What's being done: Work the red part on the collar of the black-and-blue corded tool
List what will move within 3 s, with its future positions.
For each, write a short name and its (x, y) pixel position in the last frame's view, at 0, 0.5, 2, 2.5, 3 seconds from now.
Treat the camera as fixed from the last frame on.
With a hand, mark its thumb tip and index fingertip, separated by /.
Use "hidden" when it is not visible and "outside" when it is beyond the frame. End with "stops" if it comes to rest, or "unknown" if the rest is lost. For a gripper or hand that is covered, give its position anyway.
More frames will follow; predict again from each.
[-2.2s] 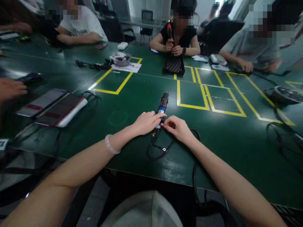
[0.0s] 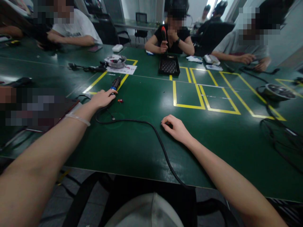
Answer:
black-and-blue corded electric screwdriver: (114, 88) (127, 95) (162, 112) stops
small red part: (120, 101) (130, 104) (171, 119) (173, 122) (161, 129)
left hand: (116, 96)/(116, 93) (128, 104)/(129, 102) (159, 124)/(165, 116) (159, 122)/(164, 117) (157, 120)/(163, 115)
right hand: (164, 125)/(163, 126) (164, 125)/(163, 126) (174, 121)/(172, 119) (172, 123)/(172, 120) (162, 131)/(163, 130)

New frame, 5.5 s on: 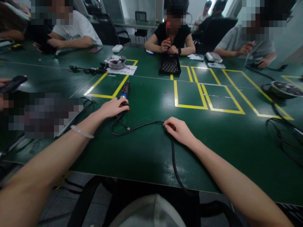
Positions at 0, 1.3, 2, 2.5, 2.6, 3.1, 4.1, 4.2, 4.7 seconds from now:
black-and-blue corded electric screwdriver: (124, 96) (157, 110) (157, 110) (150, 108) (144, 107) (116, 92) (134, 103) (140, 106) (156, 110)
small red part: (128, 109) (167, 124) (162, 125) (148, 123) (142, 120) (117, 103) (141, 120) (148, 124) (161, 128)
left hand: (131, 108)/(128, 105) (157, 119)/(161, 113) (161, 122)/(162, 113) (146, 119)/(151, 112) (140, 117)/(145, 110) (114, 100)/(118, 96) (141, 117)/(137, 110) (148, 120)/(144, 112) (161, 125)/(160, 118)
right hand: (166, 126)/(164, 128) (169, 126)/(166, 124) (165, 129)/(163, 126) (167, 127)/(164, 125) (167, 127)/(165, 125) (167, 126)/(165, 126) (165, 127)/(163, 126) (163, 129)/(162, 127) (161, 130)/(161, 128)

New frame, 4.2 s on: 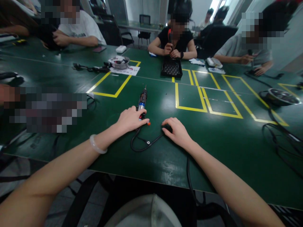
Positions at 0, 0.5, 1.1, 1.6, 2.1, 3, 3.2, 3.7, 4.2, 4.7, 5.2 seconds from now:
black-and-blue corded electric screwdriver: (142, 105) (157, 111) (157, 111) (157, 111) (157, 111) (140, 104) (125, 96) (123, 96) (121, 96) (151, 108) (161, 111)
small red part: (149, 124) (162, 128) (162, 128) (161, 127) (159, 127) (139, 118) (125, 108) (126, 108) (126, 108) (155, 123) (163, 127)
left hand: (149, 120)/(145, 112) (162, 125)/(160, 118) (156, 120)/(161, 115) (156, 120)/(160, 115) (158, 121)/(161, 115) (138, 115)/(141, 109) (125, 105)/(127, 100) unknown

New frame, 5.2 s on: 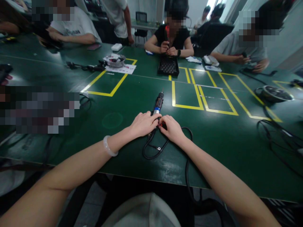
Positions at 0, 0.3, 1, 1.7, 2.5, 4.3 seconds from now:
black-and-blue corded electric screwdriver: (157, 109) (157, 109) (157, 109) (157, 109) (155, 109) (126, 95)
small red part: (160, 125) (164, 124) (160, 126) (157, 124) (155, 124) (129, 108)
left hand: (158, 120)/(160, 116) (156, 119)/(160, 113) (155, 119)/(160, 113) (156, 119)/(160, 113) (153, 121)/(157, 113) (129, 108)/(128, 103)

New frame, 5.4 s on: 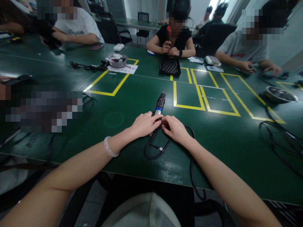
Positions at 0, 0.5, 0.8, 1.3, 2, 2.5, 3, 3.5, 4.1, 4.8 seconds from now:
black-and-blue corded electric screwdriver: (159, 109) (159, 109) (159, 109) (158, 109) (144, 103) (116, 88) (133, 96) (153, 105) (157, 107) (157, 107)
small red part: (163, 125) (164, 123) (161, 125) (160, 125) (130, 107) (116, 98) (135, 108) (158, 121) (163, 123) (162, 122)
left hand: (161, 121)/(162, 117) (157, 119)/(162, 114) (157, 119)/(161, 114) (159, 121)/(161, 114) (142, 115)/(145, 107) (117, 97)/(118, 91) unknown

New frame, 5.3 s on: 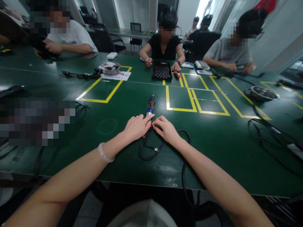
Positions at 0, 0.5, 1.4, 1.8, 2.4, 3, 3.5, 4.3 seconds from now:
black-and-blue corded electric screwdriver: (150, 112) (150, 111) (122, 103) (105, 96) (116, 101) (146, 111) (149, 112) (149, 112)
small red part: (153, 125) (152, 126) (123, 115) (107, 106) (121, 113) (153, 127) (159, 126) (154, 127)
left hand: (150, 121)/(153, 114) (152, 123)/(152, 115) (124, 113)/(124, 106) (108, 102)/(107, 98) (121, 110)/(120, 107) (153, 125)/(150, 119) (152, 124)/(152, 114) (149, 122)/(152, 114)
right hand: (154, 127)/(152, 128) (154, 129)/(153, 129) (156, 128)/(154, 128) (156, 127)/(155, 128) (155, 128)/(153, 128) (156, 131)/(155, 127) (162, 128)/(160, 128) (156, 129)/(155, 130)

